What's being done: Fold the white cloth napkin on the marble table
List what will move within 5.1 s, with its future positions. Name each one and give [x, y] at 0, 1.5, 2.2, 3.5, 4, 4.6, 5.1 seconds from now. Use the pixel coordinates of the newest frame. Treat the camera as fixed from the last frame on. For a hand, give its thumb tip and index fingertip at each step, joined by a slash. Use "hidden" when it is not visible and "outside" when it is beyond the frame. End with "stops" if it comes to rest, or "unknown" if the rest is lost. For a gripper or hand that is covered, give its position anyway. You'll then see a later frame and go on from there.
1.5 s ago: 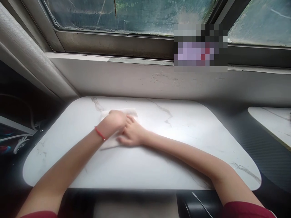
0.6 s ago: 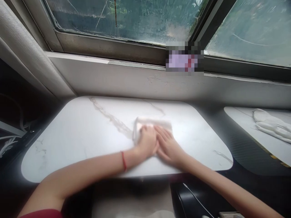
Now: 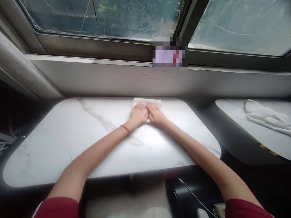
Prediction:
folded white cloth napkin: [147, 109] [201, 141] [168, 106] [133, 105] [124, 155] [105, 125] [90, 108]
left hand: [147, 112]/[145, 105] [198, 146]/[199, 133] [167, 115]/[166, 106] [127, 114]/[128, 109] [117, 139]/[121, 135] [96, 124]/[98, 120] [84, 116]/[84, 111]
right hand: [148, 114]/[145, 106] [200, 143]/[196, 134] [168, 107]/[165, 102] [129, 107]/[129, 105] [123, 146]/[121, 142] [104, 128]/[103, 121] [93, 111]/[88, 105]

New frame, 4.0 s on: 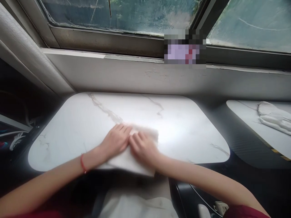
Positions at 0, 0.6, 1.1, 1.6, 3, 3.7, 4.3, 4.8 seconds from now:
folded white cloth napkin: [134, 149] [115, 120] [99, 103] [81, 105] [113, 101] [118, 102] [120, 135] [121, 141]
left hand: [128, 133]/[131, 131] [107, 119]/[108, 115] [94, 110]/[94, 106] [75, 110]/[76, 111] [107, 104]/[108, 96] [116, 107]/[121, 101] [115, 131]/[122, 126] [114, 137]/[121, 132]
right hand: [133, 141]/[131, 137] [114, 122]/[112, 116] [102, 106]/[97, 100] [79, 111]/[79, 104] [110, 105]/[110, 98] [117, 107]/[117, 103] [113, 139]/[117, 132] [115, 141]/[117, 138]

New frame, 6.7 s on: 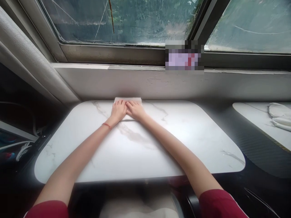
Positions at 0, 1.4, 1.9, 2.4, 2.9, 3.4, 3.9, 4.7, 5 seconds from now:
folded white cloth napkin: [128, 108] [159, 109] [160, 107] [178, 126] [199, 144] [185, 108] [183, 105] [212, 148] [184, 123]
left hand: [126, 105]/[127, 104] [157, 107]/[157, 106] [158, 104]/[158, 103] [176, 123]/[176, 122] [199, 148]/[195, 141] [181, 110]/[181, 104] [182, 106]/[181, 101] [202, 153]/[202, 141] [179, 126]/[180, 120]
right hand: [126, 109]/[126, 105] [158, 110]/[157, 106] [158, 107]/[158, 103] [181, 128]/[178, 127] [200, 139]/[202, 132] [184, 107]/[187, 102] [185, 103]/[186, 99] [208, 148]/[211, 139] [182, 122]/[187, 115]

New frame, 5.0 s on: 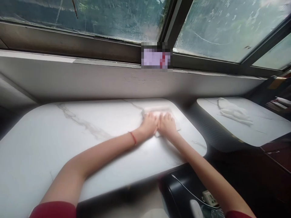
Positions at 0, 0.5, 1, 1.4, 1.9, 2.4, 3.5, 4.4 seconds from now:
folded white cloth napkin: [161, 121] [142, 105] [143, 117] [127, 158] [99, 116] [92, 114] [30, 144] [77, 138]
left hand: [156, 125]/[157, 118] [138, 107]/[138, 102] [137, 121]/[137, 117] [118, 151]/[121, 151] [98, 122]/[95, 113] [93, 121]/[89, 116] [42, 139]/[41, 134] [70, 137]/[70, 136]
right hand: [159, 121]/[162, 113] [141, 104]/[145, 99] [140, 118]/[145, 111] [123, 169]/[124, 149] [101, 123]/[102, 113] [96, 119]/[97, 113] [40, 144]/[34, 137] [78, 141]/[76, 133]

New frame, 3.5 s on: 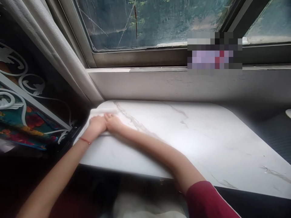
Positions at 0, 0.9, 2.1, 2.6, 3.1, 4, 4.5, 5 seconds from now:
folded white cloth napkin: [101, 122] [125, 125] [141, 107] [142, 108] [142, 134] [150, 107] [159, 119] [174, 150]
left hand: [107, 121]/[105, 118] [122, 123]/[121, 122] [139, 106]/[137, 104] [139, 106]/[138, 105] [136, 133]/[137, 129] [149, 105]/[147, 99] [160, 117]/[155, 110] [170, 148]/[172, 141]
right hand: [106, 123]/[103, 118] [126, 127]/[125, 121] [142, 109]/[140, 106] [142, 110]/[141, 108] [139, 139]/[139, 137] [152, 109]/[149, 102] [165, 121]/[162, 121] [181, 152]/[172, 140]

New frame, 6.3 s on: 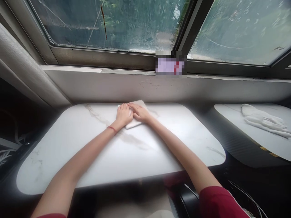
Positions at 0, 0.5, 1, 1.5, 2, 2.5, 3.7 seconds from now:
folded white cloth napkin: [134, 114] [148, 131] [172, 145] [168, 114] [169, 111] [171, 112] [166, 110]
left hand: [131, 111]/[128, 105] [149, 128]/[144, 117] [172, 148]/[168, 131] [170, 115]/[166, 106] [171, 112]/[168, 105] [173, 114]/[168, 107] [166, 111]/[164, 106]
right hand: [133, 113]/[128, 105] [151, 130]/[144, 121] [174, 147]/[168, 133] [171, 114]/[165, 108] [173, 112]/[167, 106] [174, 114]/[169, 109] [168, 111]/[165, 106]

